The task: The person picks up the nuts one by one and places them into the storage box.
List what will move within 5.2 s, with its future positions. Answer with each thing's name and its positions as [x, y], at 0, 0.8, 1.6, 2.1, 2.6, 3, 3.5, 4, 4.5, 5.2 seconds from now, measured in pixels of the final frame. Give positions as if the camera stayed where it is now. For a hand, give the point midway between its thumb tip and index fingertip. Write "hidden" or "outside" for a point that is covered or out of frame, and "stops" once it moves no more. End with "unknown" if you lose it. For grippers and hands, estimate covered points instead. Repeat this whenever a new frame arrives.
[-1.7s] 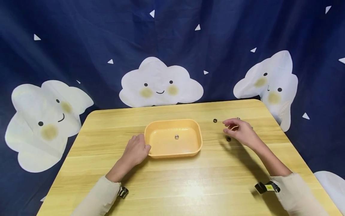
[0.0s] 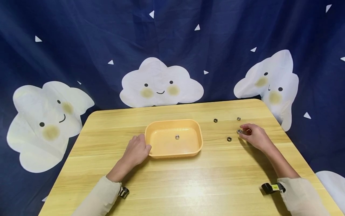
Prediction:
silver hex nut: [239, 131] [239, 131] [240, 130] [236, 128] [232, 125] [227, 124] [217, 122] [210, 122] [204, 123] [197, 126]
right hand: [240, 132] [238, 132] [239, 132] [235, 129] [231, 127] [225, 125] [216, 124] [209, 125] [203, 126] [195, 129]

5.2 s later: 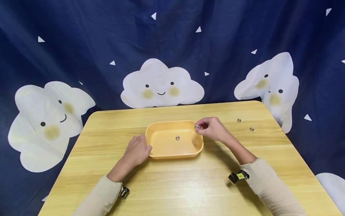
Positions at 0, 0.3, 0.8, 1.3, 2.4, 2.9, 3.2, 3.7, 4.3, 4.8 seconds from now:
silver hex nut: [197, 127] [194, 127] [190, 128] [185, 130] [181, 131] [182, 132] stops
right hand: [196, 130] [192, 130] [188, 131] [183, 131] [179, 133] [183, 135] stops

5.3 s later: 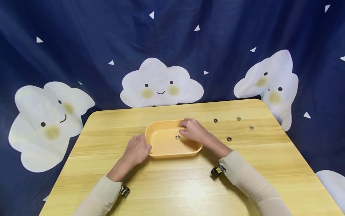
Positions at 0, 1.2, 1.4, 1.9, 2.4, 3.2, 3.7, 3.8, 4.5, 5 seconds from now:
right hand: [178, 129] [194, 120] [197, 120] [202, 120] [206, 119] [211, 120] [213, 120] stops

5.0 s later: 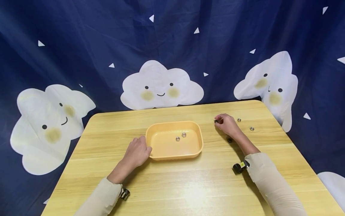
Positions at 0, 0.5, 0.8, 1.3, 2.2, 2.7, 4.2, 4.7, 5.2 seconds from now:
black hex nut: [216, 121] [216, 121] [216, 122] [216, 122] [214, 117] [214, 115] [196, 120] [189, 126] [182, 133]
right hand: [215, 122] [215, 122] [215, 122] [215, 122] [214, 118] [213, 117] [195, 122] [188, 128] [181, 136]

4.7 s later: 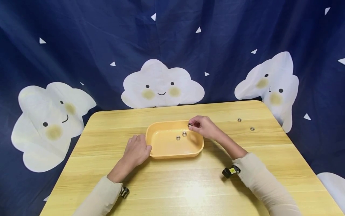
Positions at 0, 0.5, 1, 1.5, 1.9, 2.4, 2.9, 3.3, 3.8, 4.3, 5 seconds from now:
black hex nut: [190, 125] [182, 132] [181, 139] [183, 141] stops
right hand: [189, 127] [181, 135] [180, 140] [181, 143] [182, 144] [182, 144] [180, 141] [183, 134] [191, 128] [197, 129] [210, 130]

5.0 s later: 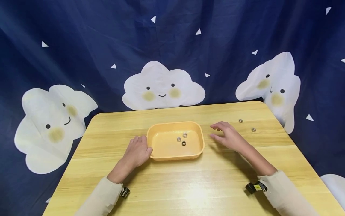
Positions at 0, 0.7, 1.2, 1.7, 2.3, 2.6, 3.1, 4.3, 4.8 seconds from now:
black hex nut: [231, 141] [231, 141] [231, 141] [231, 141] [231, 141] [231, 140] [232, 140] [227, 131] [225, 129]
right hand: [211, 131] [225, 134] [230, 137] [230, 141] [230, 142] [230, 142] [231, 142] [227, 133] [225, 130]

